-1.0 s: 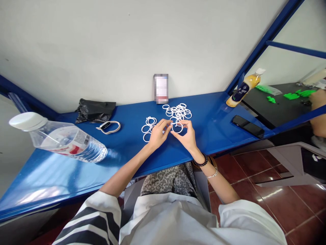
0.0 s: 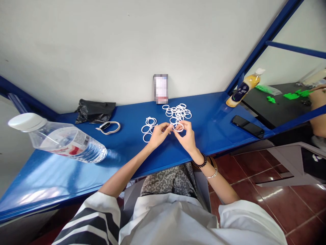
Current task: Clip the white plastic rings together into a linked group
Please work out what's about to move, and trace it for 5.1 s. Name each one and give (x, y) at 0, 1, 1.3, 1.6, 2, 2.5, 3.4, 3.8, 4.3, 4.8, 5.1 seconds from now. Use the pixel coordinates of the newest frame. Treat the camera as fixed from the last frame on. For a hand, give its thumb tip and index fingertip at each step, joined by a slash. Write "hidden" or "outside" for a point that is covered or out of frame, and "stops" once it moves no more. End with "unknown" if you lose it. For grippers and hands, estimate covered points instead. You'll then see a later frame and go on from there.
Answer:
white plastic clip ring: (178, 127) (172, 127) (174, 126) (174, 126) (173, 126) (174, 127) (171, 126) stops
left hand: (174, 125)/(173, 130) (172, 124)/(173, 126) (173, 125)/(173, 123) (173, 125)/(174, 125) (175, 127)/(175, 128) (176, 129)/(173, 129) (176, 130)/(171, 121) stops

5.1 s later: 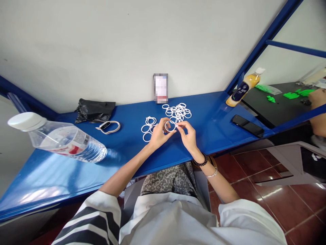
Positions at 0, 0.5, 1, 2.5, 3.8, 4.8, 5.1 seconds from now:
left hand: (176, 131)/(170, 121) (176, 131)/(170, 122) (176, 131)/(170, 122) (172, 123)/(170, 129) (173, 127)/(175, 122) stops

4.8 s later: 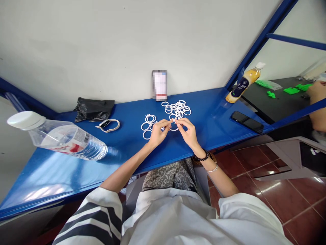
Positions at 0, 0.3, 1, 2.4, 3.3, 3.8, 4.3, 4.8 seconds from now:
left hand: (172, 124)/(176, 121) (172, 124)/(176, 120) (169, 123)/(175, 122) (175, 126)/(172, 117) stops
right hand: (178, 124)/(172, 121) (177, 124)/(173, 122) (175, 124)/(172, 120) (180, 121)/(179, 119) (179, 122)/(179, 121) stops

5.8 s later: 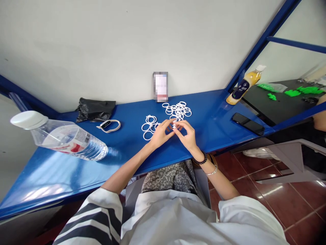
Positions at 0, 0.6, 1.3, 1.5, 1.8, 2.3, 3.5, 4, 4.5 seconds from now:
right hand: (174, 128)/(173, 124) (174, 128)/(173, 126) (177, 128)/(175, 123) (185, 125)/(181, 121) (188, 124)/(182, 121) (179, 124)/(176, 121) (179, 125)/(177, 123) (180, 125)/(178, 126) (180, 125)/(178, 120)

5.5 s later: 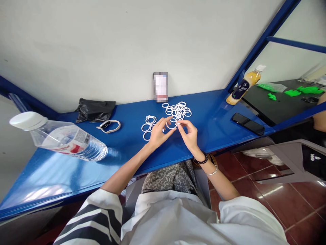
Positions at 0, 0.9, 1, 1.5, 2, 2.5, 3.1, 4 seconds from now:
left hand: (176, 128)/(174, 117) (175, 128)/(173, 119) (174, 128)/(174, 120) (174, 130)/(174, 121) (177, 131)/(175, 123) (177, 130)/(176, 122) (176, 127)/(175, 118) (169, 125)/(172, 122)
right hand: (178, 125)/(177, 123) (177, 127)/(175, 125) (176, 127)/(175, 126) (174, 128)/(173, 128) (175, 128)/(174, 130) (175, 127)/(174, 127) (178, 124)/(177, 120) (170, 131)/(170, 133)

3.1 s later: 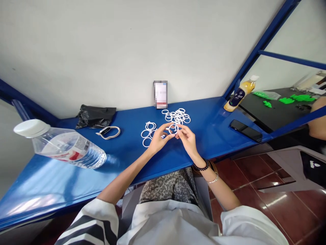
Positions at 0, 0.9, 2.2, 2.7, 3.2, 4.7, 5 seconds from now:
white plastic clip ring: (173, 129) (166, 134) (161, 134) stops
white plastic clip ring: (151, 126) (151, 126) hidden (152, 126) (157, 127) (168, 117) (167, 118)
left hand: (175, 134)/(174, 124) (168, 131)/(172, 128) (164, 124)/(165, 124) (151, 120)/(150, 119) (152, 125)/(156, 123) (171, 121)/(168, 115) (172, 122)/(167, 115)
right hand: (178, 131)/(176, 126) (169, 138)/(170, 140) (229, 193)/(197, 166) unknown

